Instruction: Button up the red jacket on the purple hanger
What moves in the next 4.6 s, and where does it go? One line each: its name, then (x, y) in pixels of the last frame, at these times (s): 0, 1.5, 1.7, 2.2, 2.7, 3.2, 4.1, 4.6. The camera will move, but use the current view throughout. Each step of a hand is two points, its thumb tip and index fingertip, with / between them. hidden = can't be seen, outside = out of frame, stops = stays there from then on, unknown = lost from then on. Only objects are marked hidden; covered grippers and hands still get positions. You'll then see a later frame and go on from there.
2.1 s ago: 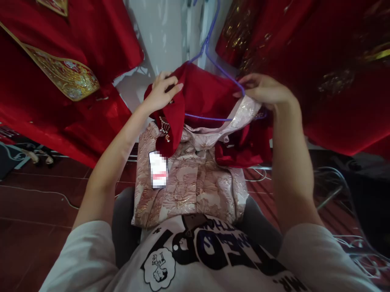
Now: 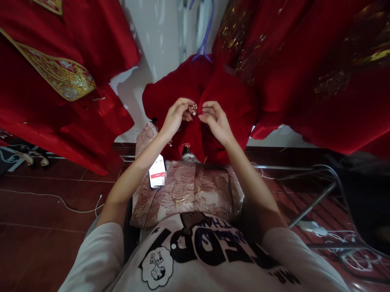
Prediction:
left hand: (191, 102)/(193, 106) (195, 120)/(196, 123) (195, 119)/(195, 124) (195, 121)/(199, 122) (180, 133)/(189, 124) (174, 138)/(179, 130) (174, 133)/(178, 124) (172, 131)/(176, 123)
right hand: (195, 115)/(201, 108) (198, 119)/(200, 110) (198, 120)/(200, 110) (199, 121)/(199, 107) (200, 136)/(197, 104) (221, 123)/(218, 106) (186, 138)/(188, 132) (186, 133)/(188, 132)

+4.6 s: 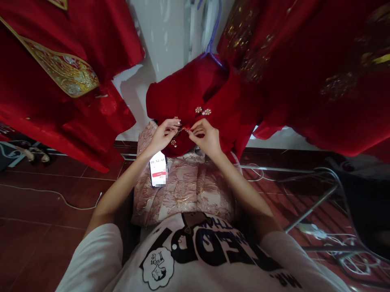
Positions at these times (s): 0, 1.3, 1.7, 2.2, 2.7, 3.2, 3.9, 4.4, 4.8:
left hand: (175, 131)/(179, 122) (173, 129)/(174, 125) (171, 145)/(176, 145) (173, 147)/(176, 146) (176, 147)/(177, 146) (175, 149)/(178, 148) (174, 146)/(177, 147) (178, 148)/(179, 142) (180, 144)/(182, 143)
right hand: (189, 133)/(191, 131) (182, 142)/(176, 128) (197, 146)/(195, 142) (201, 144)/(197, 141) (201, 146)/(196, 143) (184, 147)/(179, 147) (183, 150)/(177, 149) (200, 129)/(195, 130) (205, 124)/(200, 125)

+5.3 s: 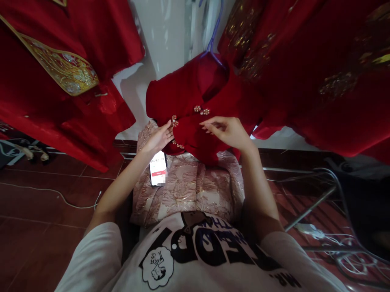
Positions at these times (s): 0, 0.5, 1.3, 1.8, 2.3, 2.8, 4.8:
pink brocade dress: (190, 182) (190, 182) (190, 182) (190, 182) (190, 182) (190, 182) (191, 167)
left hand: (172, 121)/(173, 123) (176, 126)/(177, 126) (183, 125)/(188, 131) (184, 125)/(187, 134) (198, 107)/(202, 104) unknown
right hand: (203, 125)/(199, 126) (205, 122)/(201, 123) (194, 118)/(195, 107) (195, 114)/(193, 110) (194, 100)/(197, 89) (206, 108)/(230, 97) (252, 119)/(251, 121)

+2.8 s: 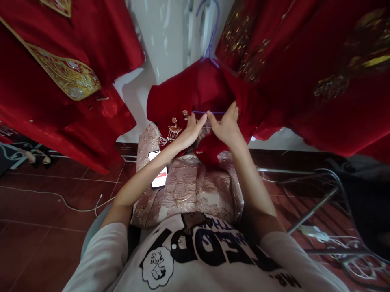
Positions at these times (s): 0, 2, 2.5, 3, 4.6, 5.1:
pink brocade dress: (190, 182) (191, 168) (192, 168) (192, 169) (190, 166) (190, 166)
purple wire hanger: (209, 61) (209, 61) (209, 61) (209, 61) (206, 82) (206, 81)
right hand: (205, 111)/(229, 99) (250, 121)/(250, 123) (256, 121)/(252, 119) (265, 120)/(264, 119) (246, 88)/(246, 98) (246, 88)/(248, 97)

